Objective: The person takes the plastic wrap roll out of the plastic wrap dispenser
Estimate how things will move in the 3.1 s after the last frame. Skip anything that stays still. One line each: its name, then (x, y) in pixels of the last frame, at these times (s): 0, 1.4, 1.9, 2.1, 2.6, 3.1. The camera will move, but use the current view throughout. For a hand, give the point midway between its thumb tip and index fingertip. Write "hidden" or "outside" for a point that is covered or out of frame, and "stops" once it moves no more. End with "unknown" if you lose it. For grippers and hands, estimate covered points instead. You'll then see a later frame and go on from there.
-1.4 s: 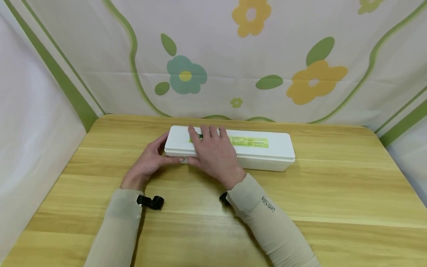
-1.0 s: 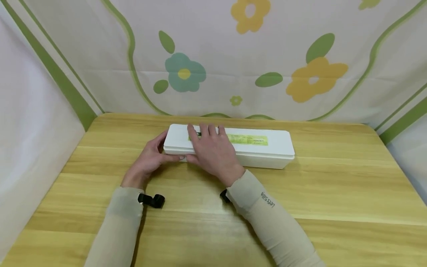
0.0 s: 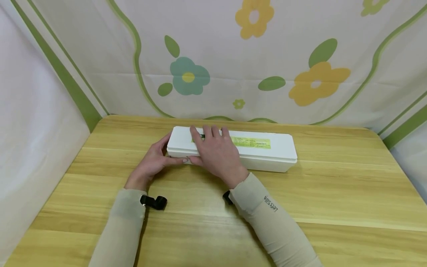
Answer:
right hand: (191, 143) (187, 141) (186, 140) (186, 141) (187, 143) (219, 147)

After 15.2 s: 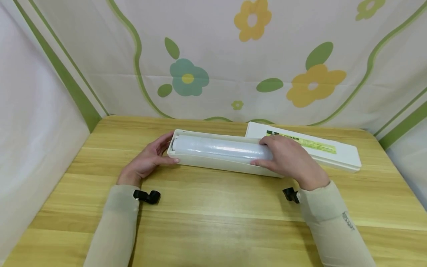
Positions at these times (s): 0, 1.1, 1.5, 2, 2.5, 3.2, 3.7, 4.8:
plastic wrap roll: (230, 150) (230, 149) (231, 149) (231, 149) (232, 147) (232, 148) (232, 148) (233, 141)
right hand: (257, 157) (250, 155) (250, 154) (251, 153) (251, 152) (248, 154) (249, 155) (257, 145)

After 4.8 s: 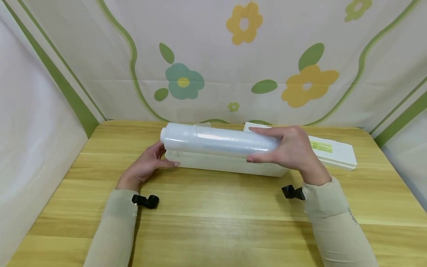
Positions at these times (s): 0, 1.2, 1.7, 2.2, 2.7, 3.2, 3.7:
plastic wrap roll: (228, 142) (259, 175) (268, 182) (274, 182) stops
right hand: (252, 146) (281, 179) (289, 187) (299, 188) (296, 190) (296, 189) (294, 187)

